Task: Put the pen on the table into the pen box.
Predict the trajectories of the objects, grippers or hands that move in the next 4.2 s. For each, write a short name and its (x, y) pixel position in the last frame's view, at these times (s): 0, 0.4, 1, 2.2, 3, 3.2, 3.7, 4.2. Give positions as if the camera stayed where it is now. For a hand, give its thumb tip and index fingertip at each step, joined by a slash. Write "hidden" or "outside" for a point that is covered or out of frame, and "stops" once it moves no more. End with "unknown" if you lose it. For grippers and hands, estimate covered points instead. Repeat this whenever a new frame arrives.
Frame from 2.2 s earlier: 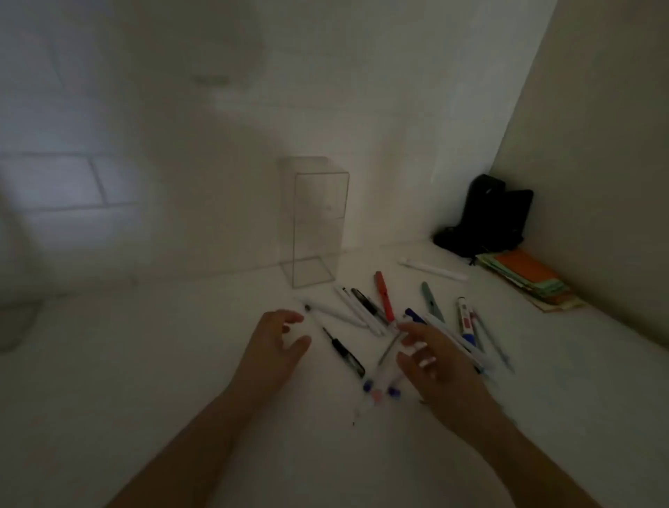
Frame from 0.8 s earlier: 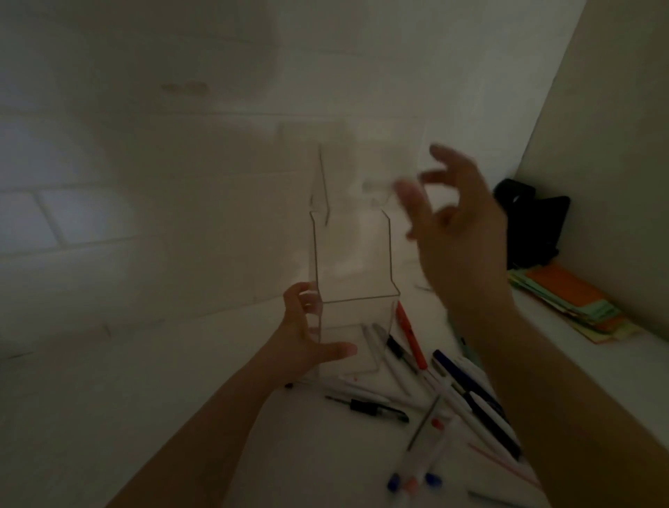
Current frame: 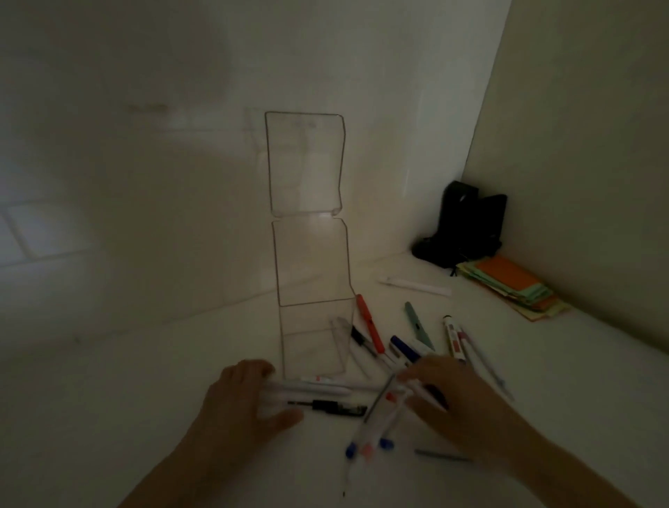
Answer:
bunch of black and white pens: (329, 406) (330, 410) hidden (310, 258) (323, 321) stops
bunch of clear pens with blue and pink caps: (372, 417) (355, 405) (336, 422) (368, 239) (346, 323) stops
pair of clear red and blue pens: (429, 451) (429, 451) (429, 451) (429, 451) (429, 451) (456, 450) (368, 368) (305, 210)
left hand: (302, 413)/(277, 365) (324, 414)/(322, 383) (328, 431)/(317, 426) (336, 275)/(341, 267) (420, 445)/(434, 406) (429, 442)/(444, 411) (364, 388)/(380, 400) (317, 214)/(338, 219)
right hand: (400, 396)/(383, 378) (366, 441)/(354, 438) (357, 418)/(336, 395) (367, 221)/(362, 224) (448, 391)/(439, 384) (473, 379)/(465, 378) (409, 400)/(410, 375) (424, 356)/(420, 349)

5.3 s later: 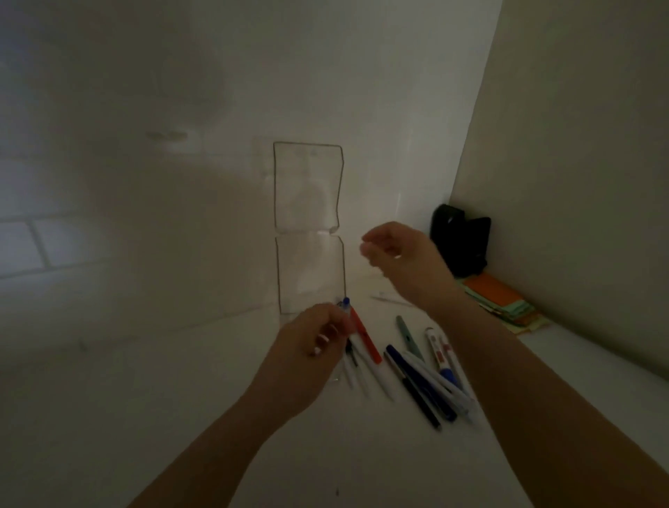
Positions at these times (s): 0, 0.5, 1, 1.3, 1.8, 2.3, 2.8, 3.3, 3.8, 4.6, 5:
pair of dark blue pens: (417, 385) (417, 385) (433, 385) (411, 376) (388, 294) (295, 263) (296, 342) stops
pair of white pens: (437, 381) (437, 381) (451, 360) (441, 376) (455, 309) (332, 277) (321, 333) stops
black-capped gel pen bunch: (354, 364) (354, 364) (354, 364) (354, 364) (354, 364) (354, 364) (354, 364) (354, 364) (390, 334) (396, 313) (289, 232)
translucent white pen bunch: (376, 377) (376, 377) (376, 377) (376, 377) (376, 377) (376, 377) (376, 377) (392, 373) (487, 345) (494, 337) (395, 241)
left hand: (343, 330)/(356, 334) (398, 361)/(392, 345) (415, 375)/(393, 354) (406, 357)/(400, 367) (392, 261)/(399, 275) (298, 259)/(305, 222) (300, 281)/(316, 275) (390, 370)/(379, 337) (386, 363)/(386, 337) (398, 343)/(409, 326) (303, 253)/(306, 237)
right hand: (361, 242)/(361, 241) (425, 366)/(427, 346) (438, 368)/(440, 346) (417, 381)/(417, 379) (433, 273)/(424, 301) (320, 256)/(323, 265) (356, 274)/(348, 273) (389, 388)/(411, 394) (477, 350)/(480, 358) (477, 331)/(477, 348) (373, 231)/(363, 250)

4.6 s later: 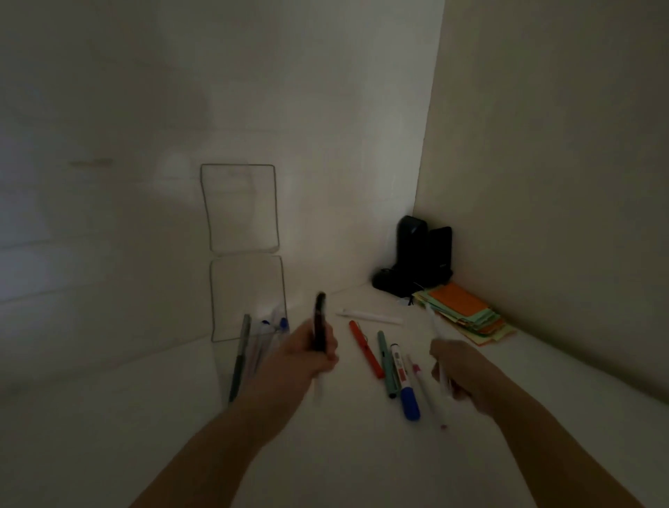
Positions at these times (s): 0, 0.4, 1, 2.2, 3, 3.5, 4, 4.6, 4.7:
black-capped gel pen bunch: (319, 335) (202, 257) (224, 305) (223, 359) (223, 359) hidden hidden hidden hidden
translucent white pen bunch: (440, 351) (310, 262) (262, 272) (247, 332) hidden hidden hidden hidden hidden
red and green pen pair: (367, 350) (367, 350) (367, 350) (367, 350) (363, 333) (286, 261) (244, 270) (228, 324) (228, 324)
blue-capped white marker with thin pink pen: (405, 382) (405, 382) (405, 382) (405, 382) (416, 361) (404, 320) (278, 241) (266, 258) (259, 269)
left hand: (335, 365)/(340, 347) (230, 276)/(224, 261) (239, 301)/(243, 294) (333, 356)/(346, 353) (370, 356)/(355, 329) (308, 257)/(309, 231) (265, 277)/(257, 255) (256, 327)/(211, 266) (258, 351)/(216, 274)
right hand: (429, 346)/(428, 363) (300, 250)/(291, 270) (252, 274)/(257, 279) (355, 278)/(351, 281) (425, 372)/(427, 365) (387, 319)/(387, 342) (271, 246)/(266, 256) (255, 266)/(256, 256) (247, 277)/(251, 261)

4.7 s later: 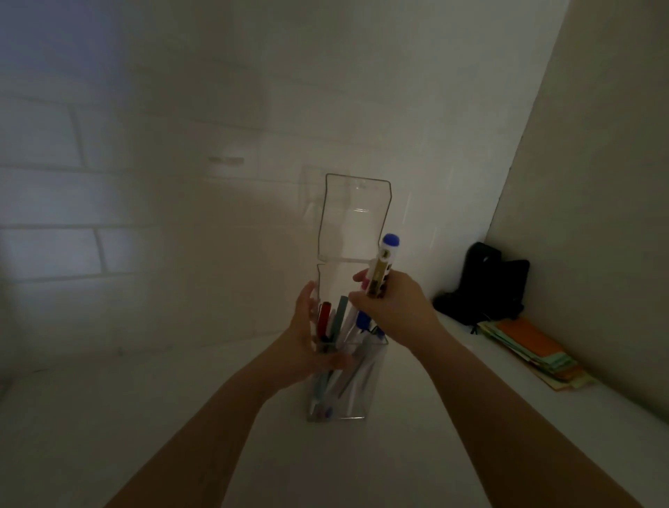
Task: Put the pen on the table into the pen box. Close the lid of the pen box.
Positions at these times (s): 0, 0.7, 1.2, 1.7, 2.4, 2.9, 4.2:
transparent pen box: (347, 354) (347, 354) (347, 354) (347, 354) (347, 354) (347, 354) (349, 372)
blue-capped white marker with thin pink pen: (377, 282) (375, 269) (354, 331) stops
white pen: (452, 341) (452, 341) (452, 341) (429, 336) (416, 299) (348, 316) (326, 383)
left hand: (358, 360)/(317, 278) (352, 365)/(317, 286) (348, 368)/(316, 288) (349, 368)/(318, 287) (347, 365)/(320, 287) (349, 366)/(317, 287) (355, 378)/(316, 289)
right hand: (353, 285)/(354, 270) (341, 272)/(348, 274) (351, 305)/(340, 294) (441, 348)/(439, 331) (410, 285)/(416, 254) (354, 281)/(347, 264) (376, 348)/(398, 307)

